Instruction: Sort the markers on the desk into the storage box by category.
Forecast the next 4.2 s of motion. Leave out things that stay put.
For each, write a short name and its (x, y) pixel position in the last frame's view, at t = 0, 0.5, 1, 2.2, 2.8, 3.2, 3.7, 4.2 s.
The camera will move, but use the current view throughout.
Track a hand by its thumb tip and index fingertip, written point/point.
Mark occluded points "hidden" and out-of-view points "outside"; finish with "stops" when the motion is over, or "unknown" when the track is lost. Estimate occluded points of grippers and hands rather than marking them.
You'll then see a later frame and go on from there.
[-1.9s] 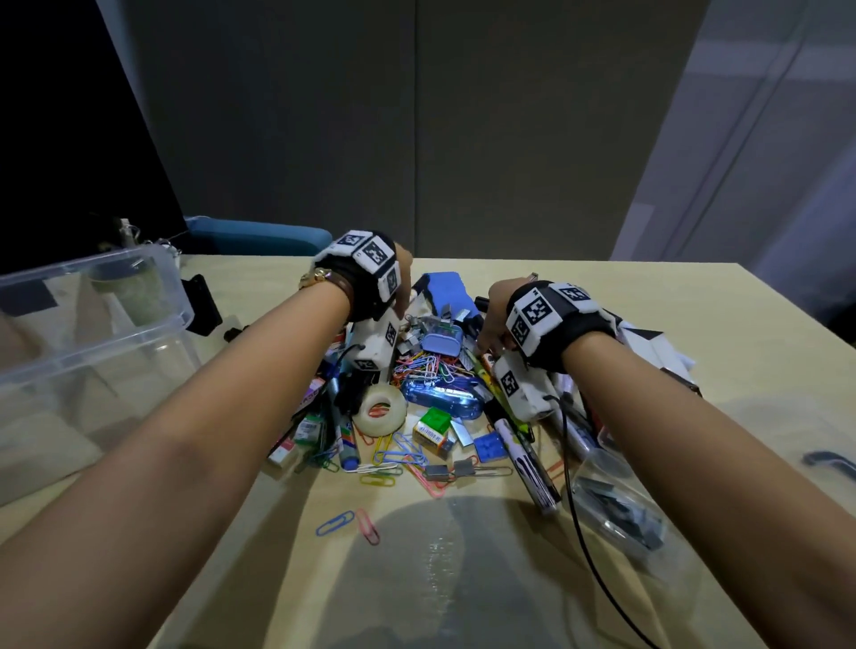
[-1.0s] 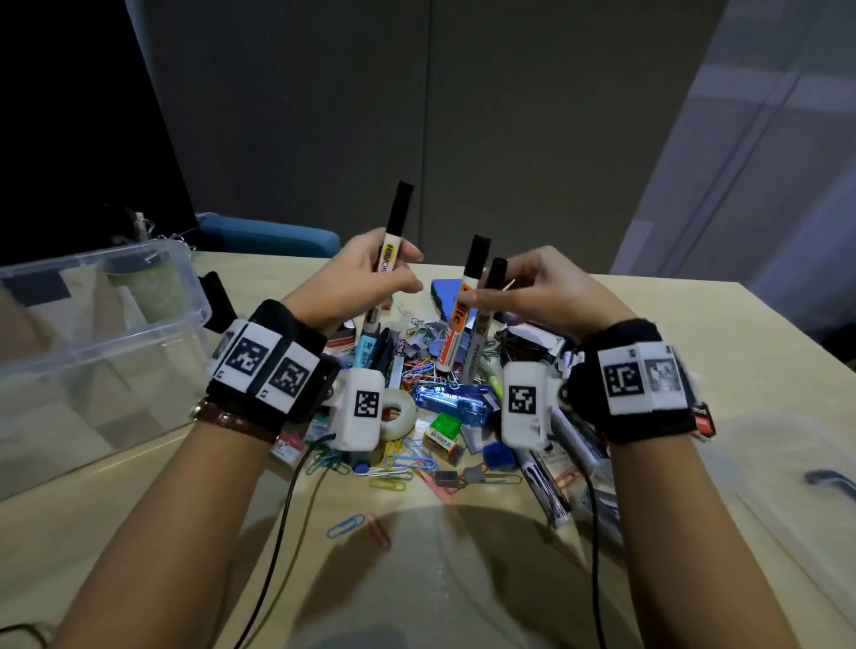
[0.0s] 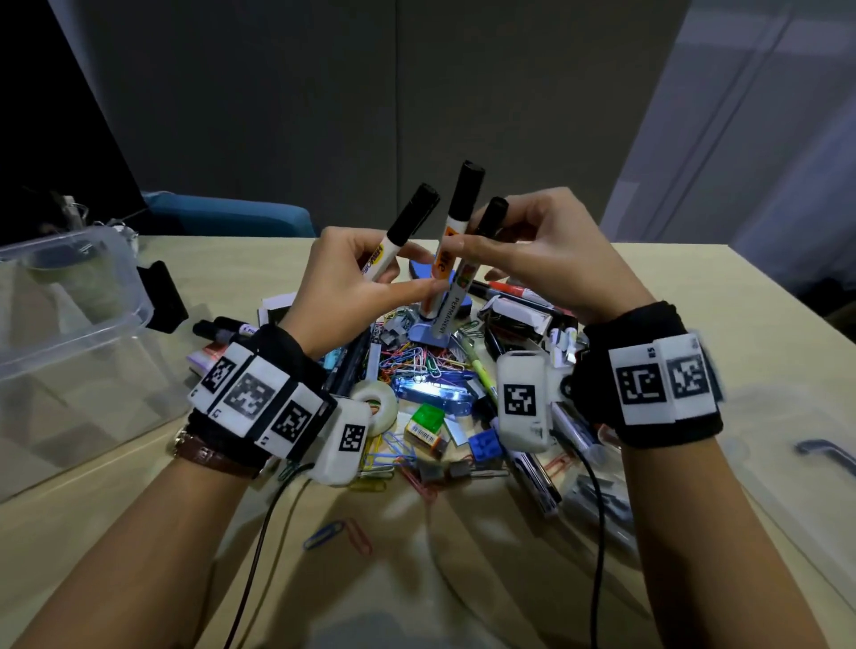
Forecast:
white marker with yellow label and black cap: (383, 254) (364, 225) (361, 242) (359, 238) (365, 244) (361, 231) outside outside
white marker with orange label and black cap: (451, 241) (387, 218) (378, 227) (381, 221) (395, 241) (384, 214) outside outside
slim gray marker with black cap: (467, 268) (570, 240) (523, 268) hidden hidden (527, 257) (340, 149) (132, 159)
black marker: hidden (477, 299) (477, 299) (477, 299) (477, 299) (502, 228) (204, 120) (10, 191)
red-capped marker: (522, 293) (522, 293) (522, 293) (476, 300) (480, 299) (533, 246) (121, 135) outside
left hand: (447, 277)/(430, 263) (386, 232)/(382, 250) (386, 246)/(383, 249) (381, 255)/(378, 245) (376, 274)/(375, 269) (385, 224)/(386, 238) (18, 53)/(19, 51) outside
right hand: (445, 238)/(455, 249) (523, 169)/(527, 204) (499, 295)/(521, 287) (492, 307)/(513, 295) (490, 306)/(503, 286) (493, 235)/(521, 234) (245, 99)/(274, 130) (85, 163)/(89, 178)

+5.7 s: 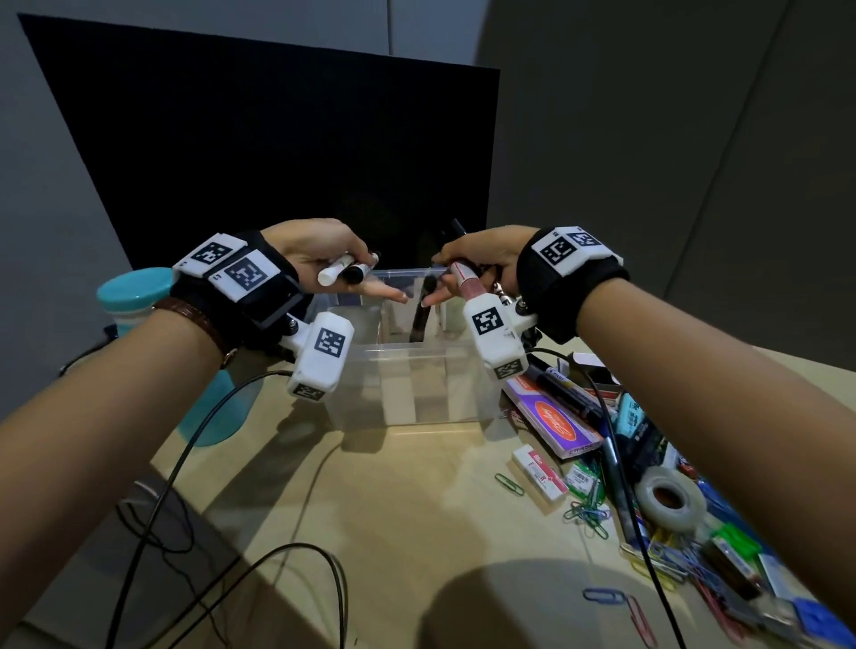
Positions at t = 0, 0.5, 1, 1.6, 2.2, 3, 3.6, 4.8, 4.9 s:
white marker with yellow label and black cap: (337, 269) (357, 278) (381, 290) (401, 336) (420, 381) (420, 381) hidden hidden hidden
white marker with orange label and black cap: (361, 269) (381, 280) (408, 298) (420, 342) (431, 385) (431, 385) hidden hidden hidden
slim gray marker with black cap: (469, 244) (508, 230) (518, 231) (529, 236) (480, 281) (440, 265) (420, 352) hidden hidden
black marker: (423, 309) hidden hidden (422, 400) (422, 400) hidden hidden hidden hidden
red-capped marker: (465, 278) (503, 261) (508, 259) (516, 260) (456, 275) (416, 368) stops
left hand: (373, 265)/(385, 276) (397, 276)/(404, 291) (411, 296)/(416, 312) (423, 289)/(391, 310) (369, 287)/(358, 277) (367, 305)/(346, 271) (368, 300)/(348, 259) (696, 338)/(692, 323) (723, 349)/(717, 341)
right hand: (437, 264)/(440, 284) (472, 226)/(472, 250) (484, 240)/(484, 253) (490, 236)/(499, 249) (434, 267)/(435, 275) (417, 180)/(425, 229) (398, 277)/(425, 285) (752, 316)/(754, 334) (810, 330)/(802, 356)

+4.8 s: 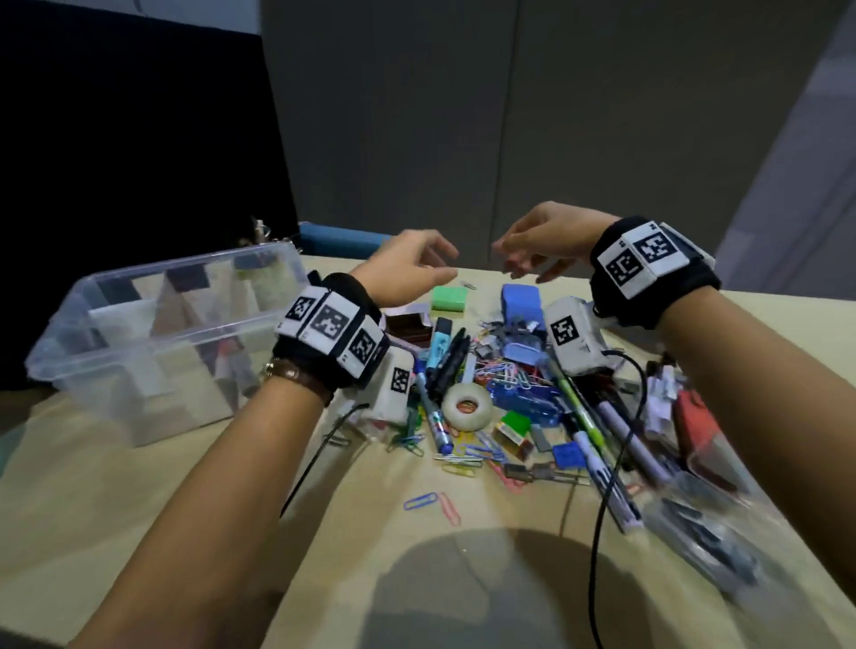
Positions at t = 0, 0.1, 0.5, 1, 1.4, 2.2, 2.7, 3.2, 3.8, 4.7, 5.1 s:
small red cardboard paper clip box: (408, 322) (408, 322) (415, 319) (424, 314) (441, 288) (448, 297) (449, 298) (452, 299) (464, 307) (428, 287) (419, 307)
left hand: (457, 268)/(456, 257) (479, 274)/(479, 269) (434, 317)/(428, 284) (412, 304)/(409, 299) (425, 271)/(437, 278) (433, 276)/(440, 288) (432, 279)/(440, 287) (435, 280)/(443, 287) (450, 290)/(460, 290) (417, 285)/(407, 277) (411, 301)/(397, 295)
right hand: (493, 243)/(504, 258) (534, 247)/(537, 269) (542, 288)/(547, 297) (494, 302)/(504, 317) (460, 287)/(475, 305) (488, 348)/(487, 346) (489, 366)/(481, 357) (527, 337)/(506, 311) (513, 297)/(502, 235) (442, 271)/(442, 273) (437, 298)/(433, 291)

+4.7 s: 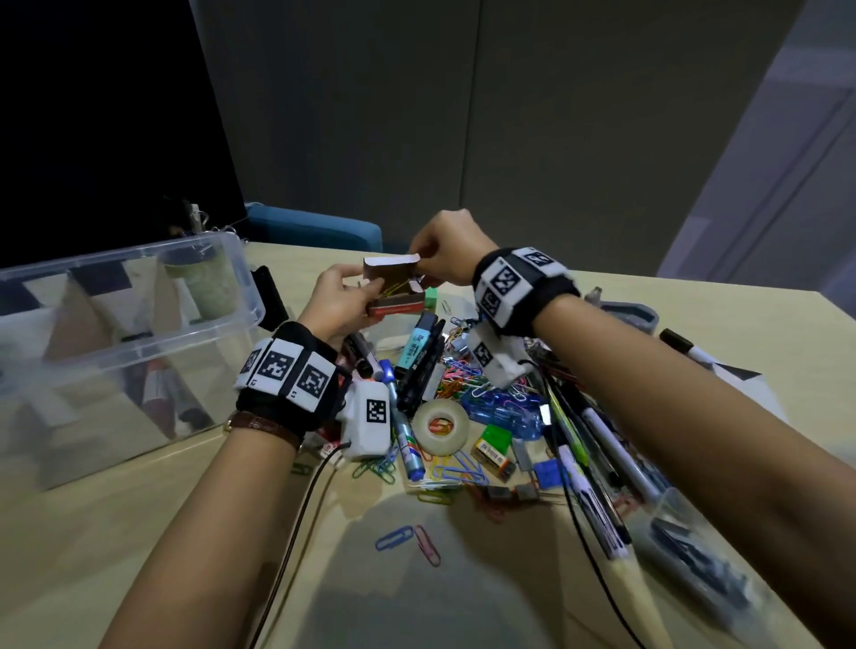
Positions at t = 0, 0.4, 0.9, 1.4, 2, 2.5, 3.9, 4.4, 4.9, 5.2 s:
small red cardboard paper clip box: (395, 286) (384, 306) (391, 313) (404, 323) (397, 311) (397, 311) (397, 311) (397, 311) (390, 302) (398, 298)
bunch of colored paper clips: hidden hidden (479, 383) (479, 383) (517, 401) (547, 376) (493, 296) (456, 297) (462, 285) (452, 281)
small bunch of colored paper clips: hidden hidden hidden hidden hidden (472, 365) (412, 317) hidden hidden hidden
left hand: (381, 282)/(370, 272) (376, 300)/(359, 292) (370, 307)/(388, 300) (393, 306)/(407, 301) (473, 378)/(472, 358) (468, 333)/(475, 336) (389, 316)/(393, 309) unknown
right hand: (409, 266)/(409, 268) (404, 294)/(399, 286) (474, 316)/(467, 310) (492, 367)/(472, 358) (495, 386)/(497, 359) (527, 362)/(526, 354) (492, 295)/(486, 289) (468, 305)/(464, 299) (469, 294)/(464, 290) (458, 293)/(454, 288)

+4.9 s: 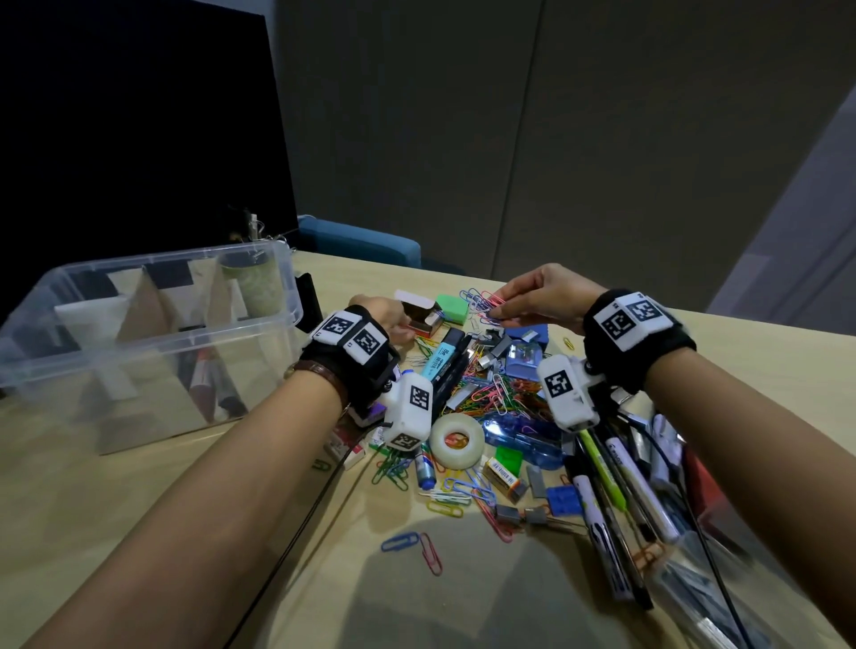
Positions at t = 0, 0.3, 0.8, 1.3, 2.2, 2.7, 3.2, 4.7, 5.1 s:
small red cardboard paper clip box: (417, 314) (425, 312) (438, 310) (433, 305) (409, 322) (411, 328) (415, 327) hidden hidden
bunch of colored paper clips: (479, 302) (471, 298) (456, 307) (441, 301) (404, 320) (406, 329) hidden hidden hidden
bunch of teal highlighter and black pens: (444, 365) (444, 365) (444, 365) (444, 365) (444, 365) (444, 365) (444, 365) (454, 322) (461, 319)
left hand: (404, 319)/(409, 313) (403, 304)/(400, 297) (420, 296)/(409, 304) (415, 307)/(409, 298) (400, 311)/(404, 311) (389, 316)/(394, 318) (399, 307)/(406, 314) (456, 340)/(451, 336) (467, 333)/(468, 336)
right hand: (496, 313)/(492, 309) (485, 312)/(483, 307) (459, 328)/(464, 318) (453, 317)/(461, 313) (423, 331)/(423, 320) (443, 317)/(425, 317) (438, 316)/(423, 313) unknown

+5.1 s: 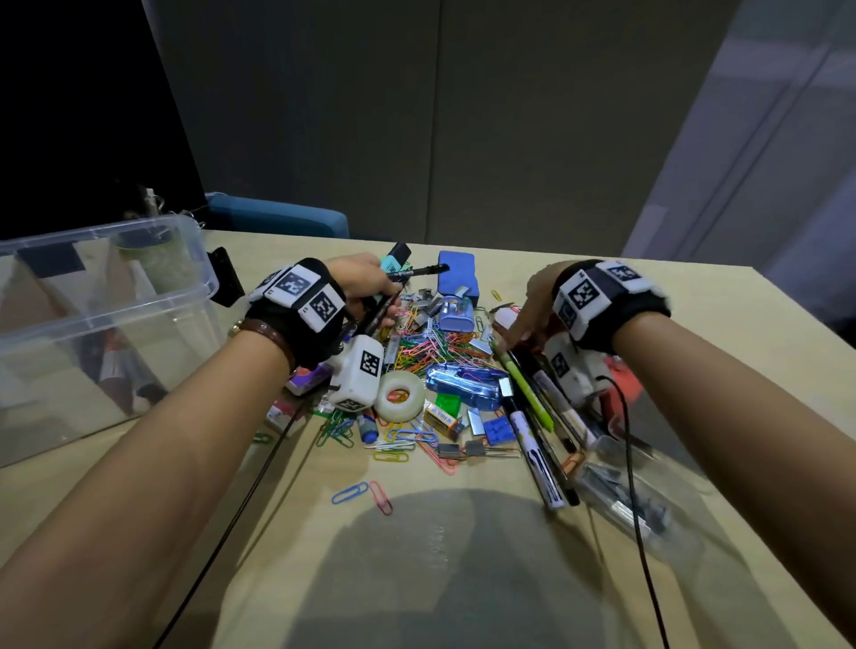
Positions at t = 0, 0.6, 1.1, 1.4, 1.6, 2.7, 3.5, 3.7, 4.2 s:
bunch of teal highlighter and black pens: (391, 278) (401, 270) (408, 258) (406, 253) (407, 236) (398, 256) (170, 105) (17, 103) (25, 263)
bunch of yellow-green and black pens: (530, 383) (522, 371) (502, 287) (491, 273) (490, 257) (483, 250) (347, 181) (223, 156) (182, 174)
left hand: (398, 292)/(399, 295) (413, 273)/(415, 272) (423, 250)/(422, 253) (418, 246)/(416, 249) (412, 241)/(408, 242) (420, 255)/(426, 259) (204, 107)/(206, 124) (63, 120)/(67, 113) (19, 269)/(45, 277)
right hand: (506, 355)/(524, 345) (510, 368)/(514, 357) (491, 262)/(504, 272) (485, 247)/(482, 259) (472, 243)/(475, 245) (461, 239)/(469, 253) (321, 143)/(326, 168) (166, 122)/(173, 155) (132, 158)/(145, 186)

